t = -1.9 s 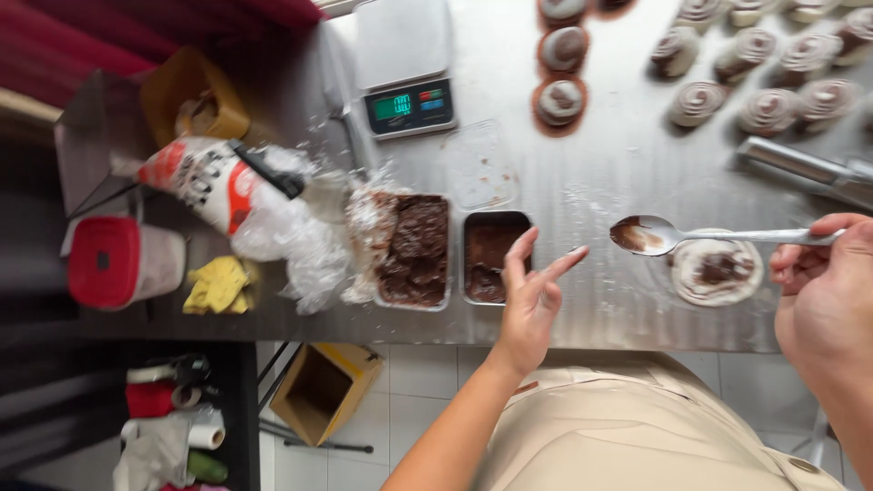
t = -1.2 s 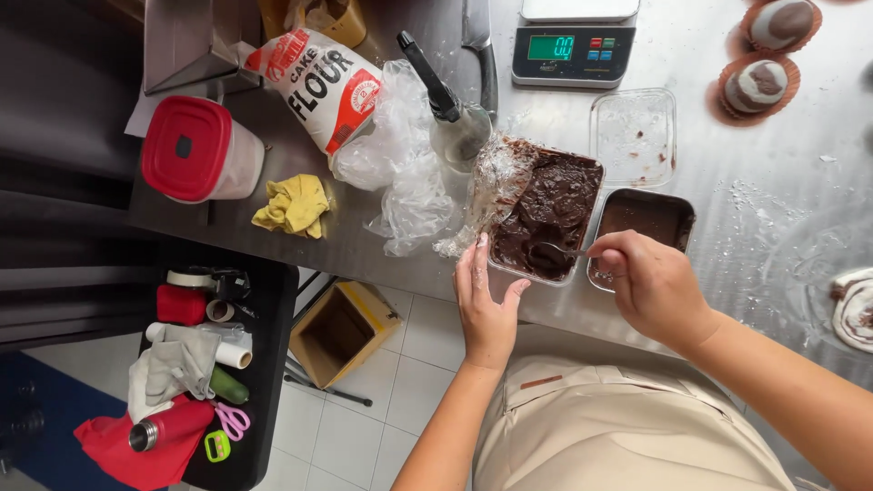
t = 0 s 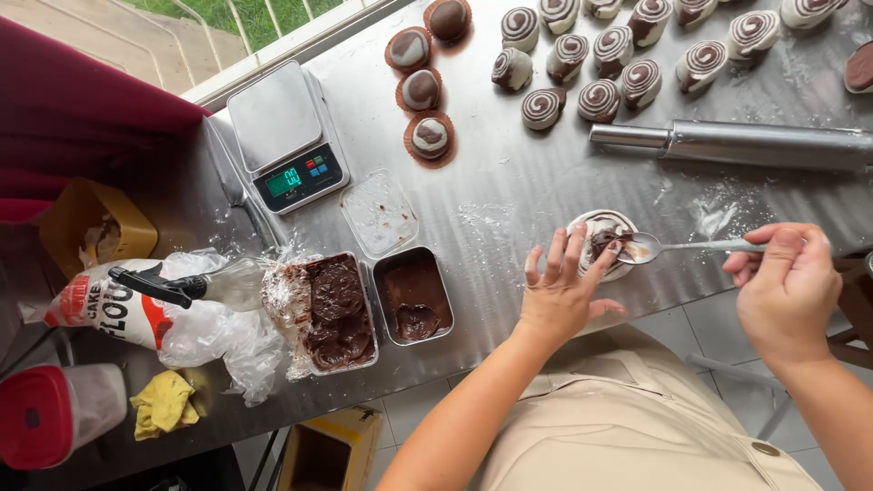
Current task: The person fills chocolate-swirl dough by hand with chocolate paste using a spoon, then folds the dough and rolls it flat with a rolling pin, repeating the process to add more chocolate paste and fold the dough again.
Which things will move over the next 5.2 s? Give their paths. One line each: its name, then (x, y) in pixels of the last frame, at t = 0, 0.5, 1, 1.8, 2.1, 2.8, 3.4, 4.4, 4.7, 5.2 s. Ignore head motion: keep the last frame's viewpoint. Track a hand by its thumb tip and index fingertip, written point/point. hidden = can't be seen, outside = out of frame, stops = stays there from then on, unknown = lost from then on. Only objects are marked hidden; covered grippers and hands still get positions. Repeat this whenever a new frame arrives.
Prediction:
long metal spoon: (698, 245) (698, 223) (698, 224) (521, 241) (443, 283) (439, 293) (542, 246) (706, 249) (704, 250) (702, 229)
left hand: (623, 311)/(616, 250) (614, 306)/(609, 258) (619, 294)/(601, 242) (441, 325)/(396, 301) (427, 335)/(379, 307) (429, 331)/(372, 305) (474, 336)/(416, 296) (635, 315)/(633, 253) (628, 310)/(623, 251) (617, 313)/(615, 258)
right hand: (783, 231)/(761, 249) (767, 202)/(749, 217) (798, 200)/(771, 219) (564, 222)/(549, 224) (437, 291)/(429, 287) (435, 294)/(430, 296) (585, 211)/(578, 222) (781, 223)/(765, 237) (781, 223)/(766, 238) (771, 201)/(758, 214)

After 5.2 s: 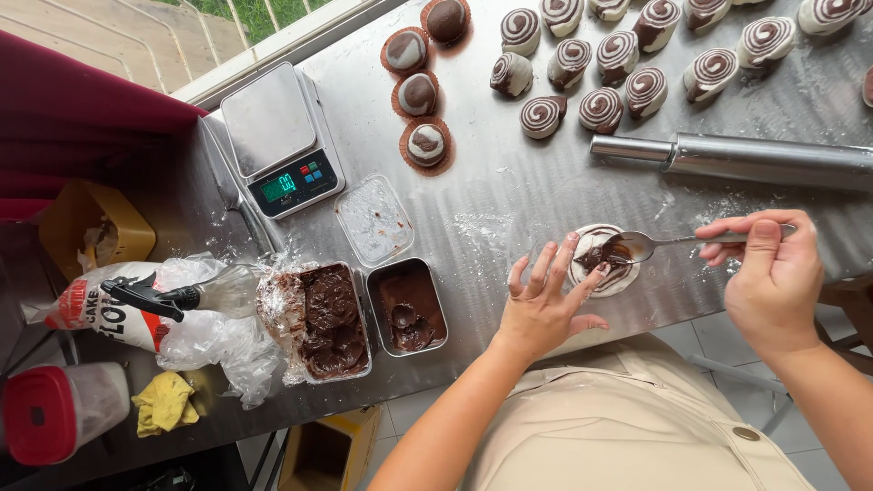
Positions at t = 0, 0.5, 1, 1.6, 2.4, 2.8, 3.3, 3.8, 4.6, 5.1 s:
long metal spoon: (694, 240) (711, 239) (655, 215) (412, 298) (381, 333) stops
chocolate-swirl dough piece: (603, 259) (603, 259) (603, 259) (603, 259) (603, 259) (612, 247) (616, 246) (607, 236) (613, 242) (617, 241)
left hand: (606, 324)/(604, 269) (621, 333)/(603, 264) (556, 339)/(518, 274) (399, 422)/(339, 371) (546, 315)/(520, 266) (594, 268)/(541, 238) (611, 259)/(558, 246) (613, 245)/(560, 233) (602, 233)/(572, 211) (620, 249)/(603, 210)
right hand: (764, 217)/(751, 229) (788, 217)/(769, 228) (740, 188)/(717, 201) (424, 255)/(422, 265) (654, 225)/(655, 213) (643, 233)/(649, 227) (656, 242)/(647, 235) (630, 259)/(632, 247) (630, 250)/(621, 241) (628, 246)/(619, 224)

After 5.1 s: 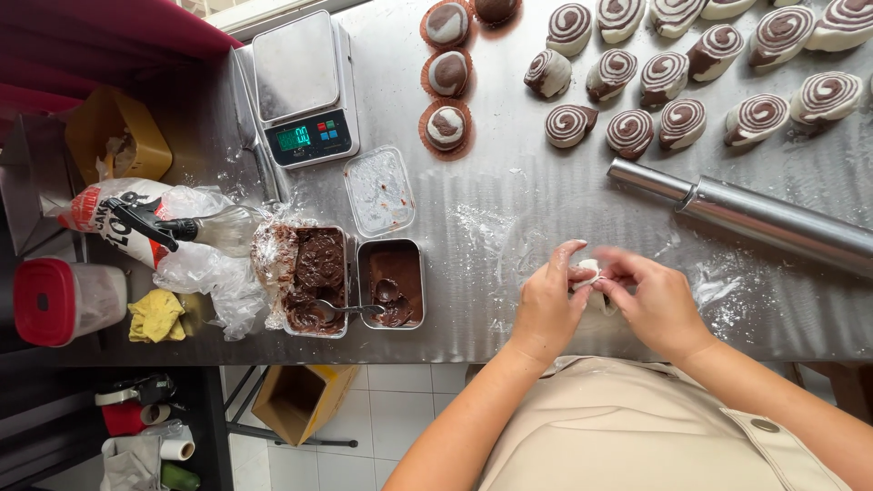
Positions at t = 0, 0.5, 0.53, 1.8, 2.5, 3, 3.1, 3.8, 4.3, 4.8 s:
left hand: (589, 285)/(581, 243) (566, 299)/(563, 261) (560, 298)/(561, 264) (579, 286)/(572, 252) (586, 276)/(568, 235) (587, 288)/(581, 247) (585, 289)/(576, 245) (582, 283)/(571, 237) (569, 277)/(535, 233) (537, 245)/(557, 229)
right hand: (600, 283)/(598, 258) (603, 281)/(597, 270) (604, 281)/(596, 270) (614, 301)/(612, 286) (613, 296)/(619, 275) (607, 295)/(601, 268) (599, 300)/(598, 269) (596, 303)/(594, 278) (601, 286)/(594, 275) (584, 301)/(576, 260)

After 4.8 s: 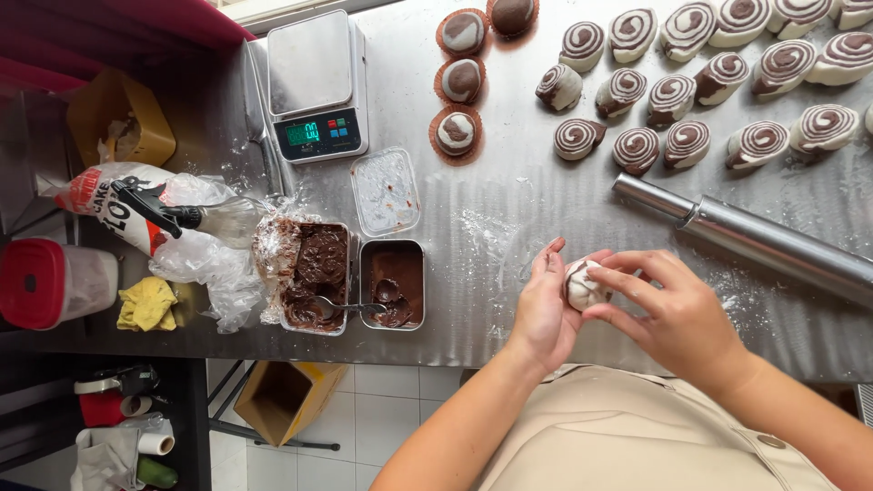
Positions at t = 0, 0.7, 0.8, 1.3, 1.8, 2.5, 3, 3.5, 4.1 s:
chocolate-swirl dough piece: (587, 285) (590, 284) (591, 284) (602, 286) (597, 284) (603, 291) (602, 291) (605, 296) (613, 300)
left hand: (547, 253)/(566, 238) (552, 258)/(560, 236) (554, 259)/(553, 232) (574, 270)/(555, 227) (563, 271)/(546, 227) (568, 267)/(561, 230) (564, 273)/(558, 237) (550, 253)/(581, 233) (560, 255)/(590, 225)
right hand: (594, 310)/(589, 269) (611, 307)/(597, 282) (622, 309)/(605, 283) (615, 307)/(626, 278) (643, 306)/(628, 289) (639, 299)/(617, 271) (620, 312)/(619, 275) (642, 309)/(617, 279) (630, 302)/(639, 282)

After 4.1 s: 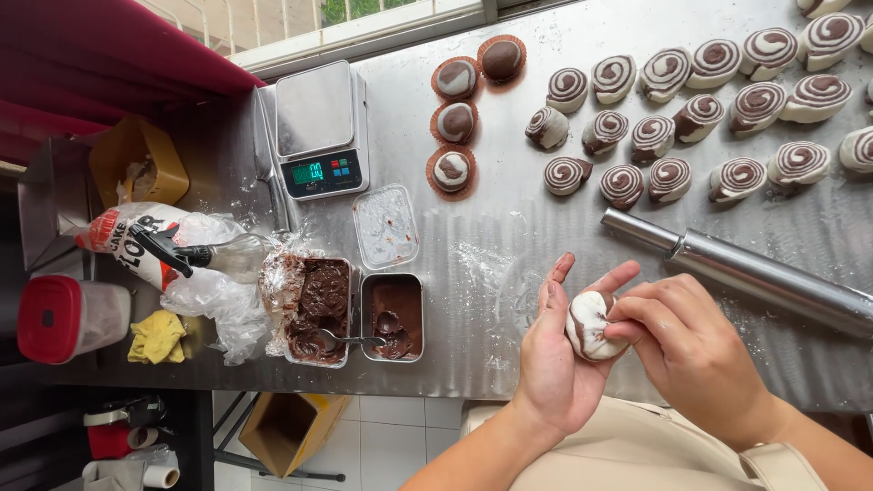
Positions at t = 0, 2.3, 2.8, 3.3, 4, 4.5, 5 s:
chocolate-swirl dough piece: (596, 326) (530, 312) (529, 310) (562, 307) (548, 313) (564, 310) (569, 309)
left hand: (545, 283)/(574, 254) (514, 274)/(533, 259) (512, 273)/(531, 260) (538, 275)/(551, 251) (544, 297)/(521, 265) (593, 317)/(551, 263) (601, 329)/(549, 258)

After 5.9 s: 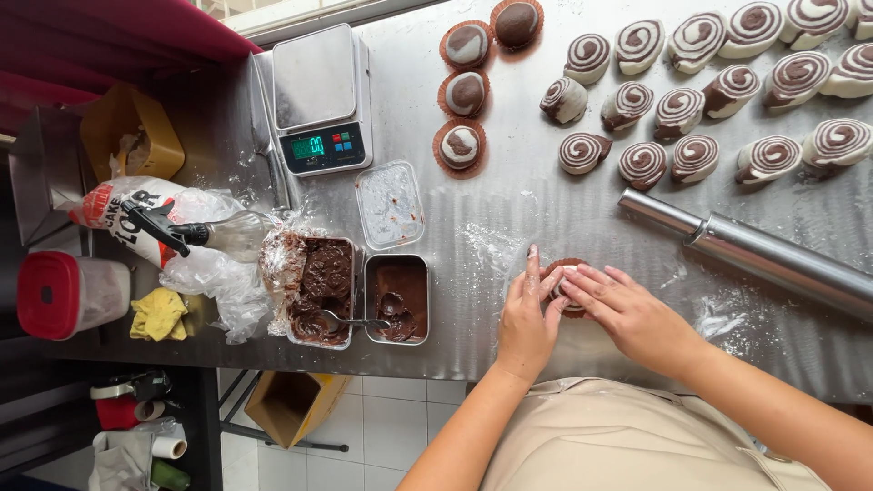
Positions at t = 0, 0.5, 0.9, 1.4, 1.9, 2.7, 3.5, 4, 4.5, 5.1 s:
chocolate-swirl dough piece: (566, 286) (572, 284) (571, 286) (553, 279) (556, 151) outside stops
brown paper cupcake liner: (566, 288) (571, 287) (569, 288) (551, 282) (553, 153) (580, 3) stops
chocolate-swirl dough piece: hidden hidden hidden hidden hidden hidden (700, 117) (596, 321) stops
left hand: (565, 298)/(532, 247) (549, 294)/(509, 250) (544, 297)/(504, 253) (524, 274)/(490, 233) (508, 274)/(467, 238) (510, 293)/(470, 260) (517, 287)/(480, 247) (570, 352)/(567, 310) (614, 382)/(592, 319) (613, 394)/(601, 333)
right hand: (598, 316)/(566, 282) (586, 308)/(573, 272) (577, 310)/(567, 262) (547, 304)/(533, 252) (545, 175)/(546, 127) outside (701, 137)/(720, 75) (616, 391)/(607, 339) (612, 400)/(609, 326) (624, 402)/(609, 339)

